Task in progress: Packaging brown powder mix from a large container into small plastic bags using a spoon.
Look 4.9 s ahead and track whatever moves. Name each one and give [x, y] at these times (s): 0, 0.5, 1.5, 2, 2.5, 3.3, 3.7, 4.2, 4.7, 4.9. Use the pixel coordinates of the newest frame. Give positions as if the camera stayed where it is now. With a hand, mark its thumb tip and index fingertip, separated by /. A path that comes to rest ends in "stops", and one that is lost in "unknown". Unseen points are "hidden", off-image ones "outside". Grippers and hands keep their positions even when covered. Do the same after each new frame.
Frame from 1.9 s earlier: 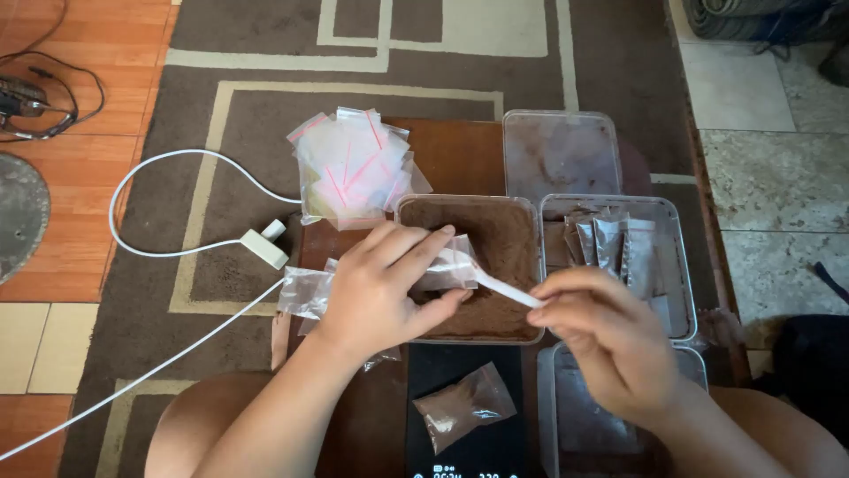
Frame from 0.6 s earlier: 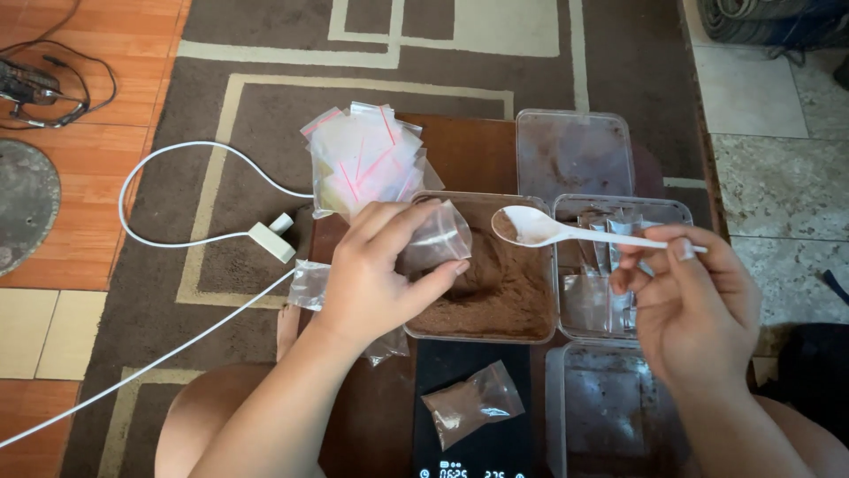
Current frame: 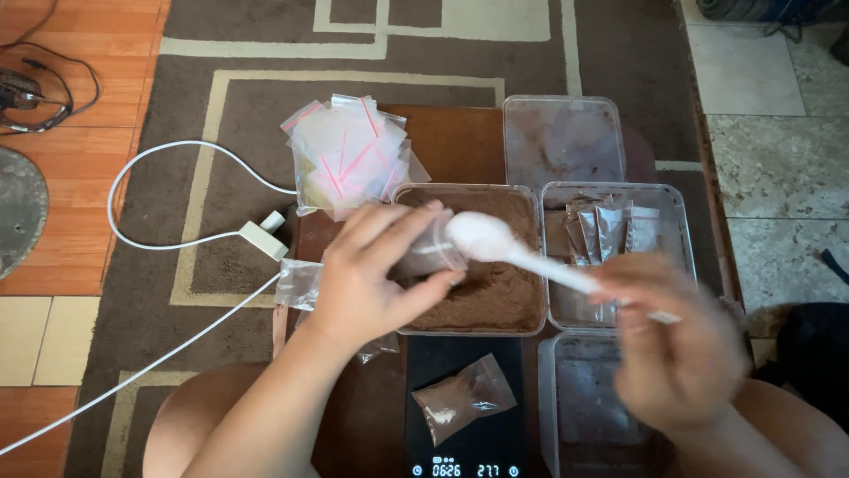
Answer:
white plastic spoon: [541, 266] [485, 278] [544, 242] [568, 234] [548, 242] [499, 275] [552, 237] [504, 262] [500, 264] [497, 266]
small clear zip bag: [427, 248] [398, 222] [430, 246] [408, 228] [405, 227] [437, 249] [351, 200] [346, 196] [360, 205] [360, 206]
left hand: [457, 274]/[438, 206] [425, 249]/[403, 183] [455, 266]/[438, 207] [435, 250]/[410, 186] [434, 249]/[406, 187] [463, 269]/[444, 211] [377, 214]/[363, 181] [370, 212]/[354, 173] [387, 221]/[364, 171] [387, 221]/[362, 173]
right hand: [621, 313]/[604, 286] [524, 313]/[503, 288] [628, 264]/[609, 243] [637, 270]/[617, 257] [606, 262]/[587, 239] [564, 320]/[543, 310] [606, 274]/[592, 251] [539, 309]/[520, 289] [528, 311]/[511, 298] [533, 314]/[513, 301]

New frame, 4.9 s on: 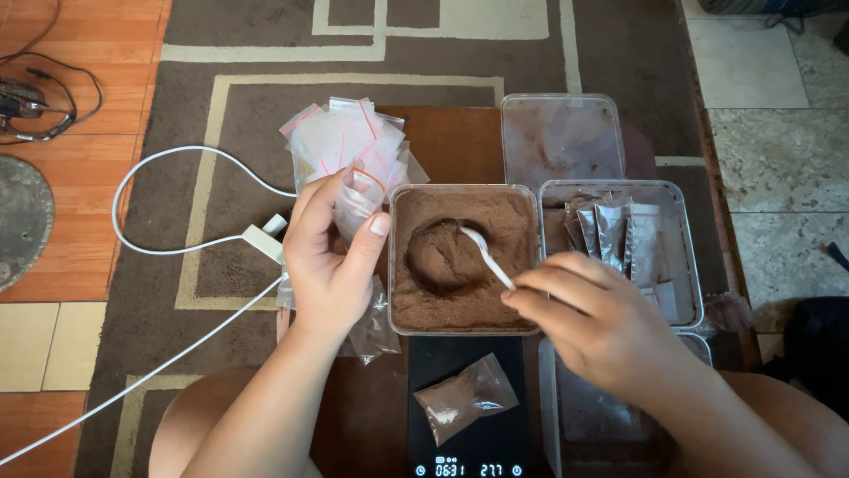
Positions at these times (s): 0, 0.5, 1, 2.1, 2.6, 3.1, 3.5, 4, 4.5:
white plastic spoon: [494, 264] [490, 260] [500, 260] [564, 222] [549, 239] [517, 268] [552, 246] [535, 255] [569, 237]
small clear zip bag: [354, 207] [360, 206] [363, 205] [416, 230] [417, 235] [410, 231] [412, 230] [437, 251] [419, 232]
left hand: [382, 222]/[356, 174] [386, 225]/[361, 173] [388, 226]/[363, 170] [441, 257]/[419, 198] [442, 258]/[420, 200] [435, 257]/[410, 198] [437, 255]/[411, 195] [461, 275]/[445, 216] [444, 258]/[422, 197]
right hand: [530, 312]/[509, 299] [529, 305]/[504, 291] [531, 304]/[514, 287] [662, 244]/[634, 224] [629, 274]/[605, 261] [549, 280]/[533, 267] [612, 256]/[593, 240] [609, 277]/[591, 260] [660, 271]/[642, 261]

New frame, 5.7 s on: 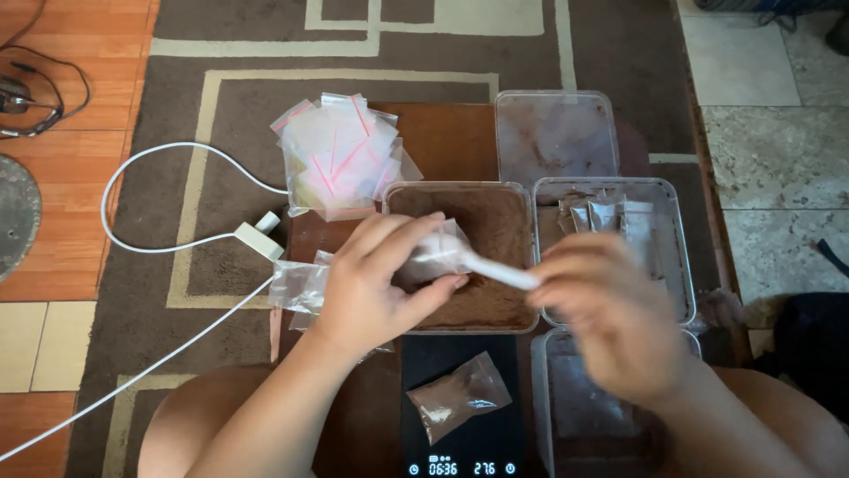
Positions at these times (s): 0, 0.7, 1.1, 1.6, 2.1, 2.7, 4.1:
white plastic spoon: [494, 270] [504, 260] [554, 226] [480, 275] [584, 205] [478, 231] [447, 245]
small clear zip bag: [431, 255] [367, 213] [408, 231] [426, 253] [220, 164] [323, 195] [340, 203]
left hand: [458, 281]/[440, 218] [392, 232]/[370, 176] [430, 256]/[407, 194] [446, 271]/[436, 214] [254, 184]/[226, 146] [354, 213]/[309, 150] [374, 221]/[333, 163]
right hand: [560, 302]/[535, 299] [542, 274]/[520, 261] [654, 233]/[629, 221] [544, 314]/[526, 303] [660, 256]/[648, 247] [527, 266]/[504, 251] [487, 284]/[460, 271]

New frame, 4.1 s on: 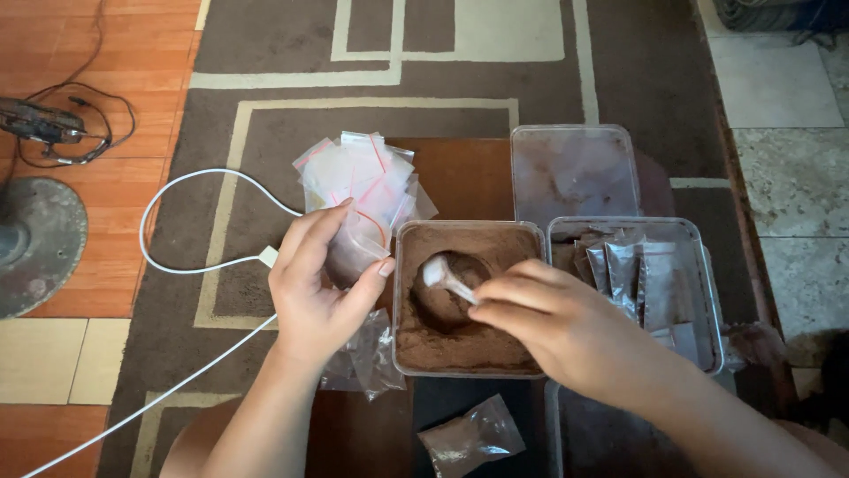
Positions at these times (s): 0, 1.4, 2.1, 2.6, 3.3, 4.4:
white plastic spoon: [462, 289] [465, 292] [460, 299] [469, 278] [463, 305] [460, 315]
right hand: [503, 331]/[475, 317] [508, 325]/[484, 316] [500, 340]/[479, 327] [511, 325]/[487, 305] [527, 338]/[485, 324] [513, 343]/[477, 324]

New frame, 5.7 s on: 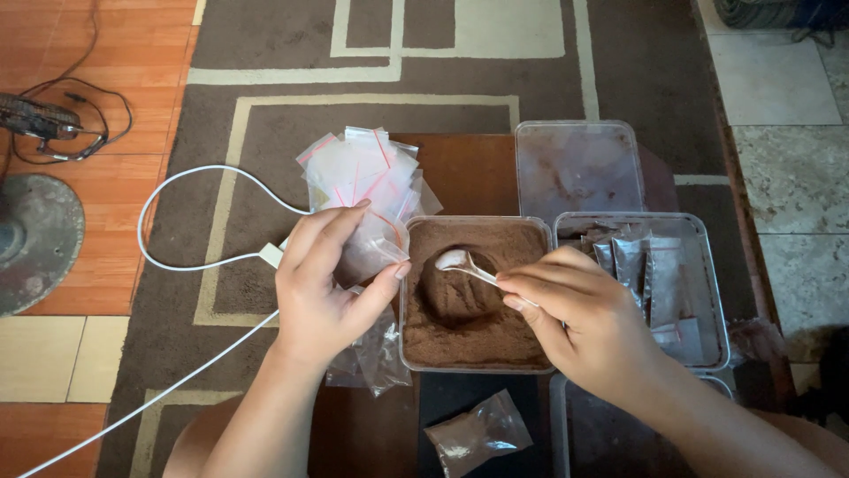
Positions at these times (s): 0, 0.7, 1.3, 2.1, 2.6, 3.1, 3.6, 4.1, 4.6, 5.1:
white plastic spoon: [486, 276] [492, 273] [493, 284] [497, 297] [461, 292] [452, 294] [450, 279] [452, 299] [478, 301] [499, 283]
right hand: [515, 305]/[503, 282] [517, 308]/[506, 290] [514, 328]/[506, 306] [506, 331]/[506, 313] [452, 308]/[477, 308] [434, 304]/[473, 310] [464, 253]/[471, 263] [465, 280]/[472, 287] [497, 285]/[497, 281] [520, 255]/[512, 260]

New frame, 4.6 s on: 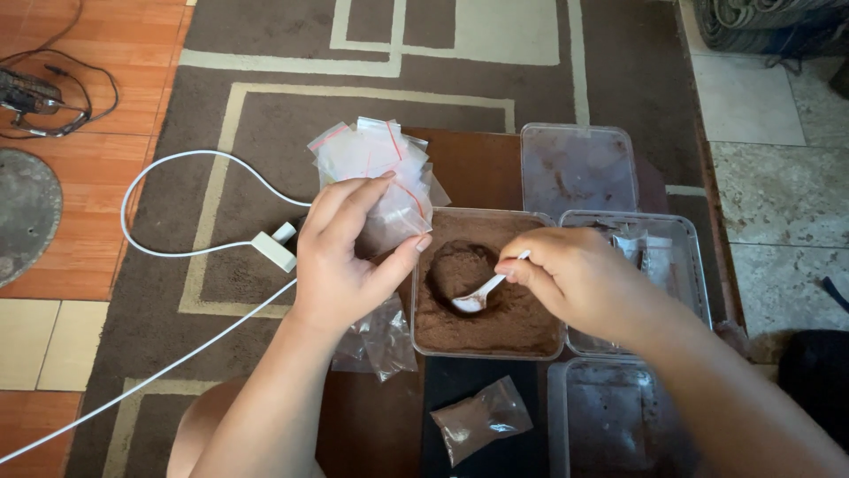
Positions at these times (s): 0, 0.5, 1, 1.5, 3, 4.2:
white plastic spoon: [488, 285] [507, 270] [500, 241] [460, 233] [467, 293] [566, 249]
right hand: [508, 270]/[507, 267] [530, 243]/[521, 248] [498, 217]/[501, 224] [457, 245]/[458, 242] [510, 292]/[482, 297] [633, 253]/[596, 234]

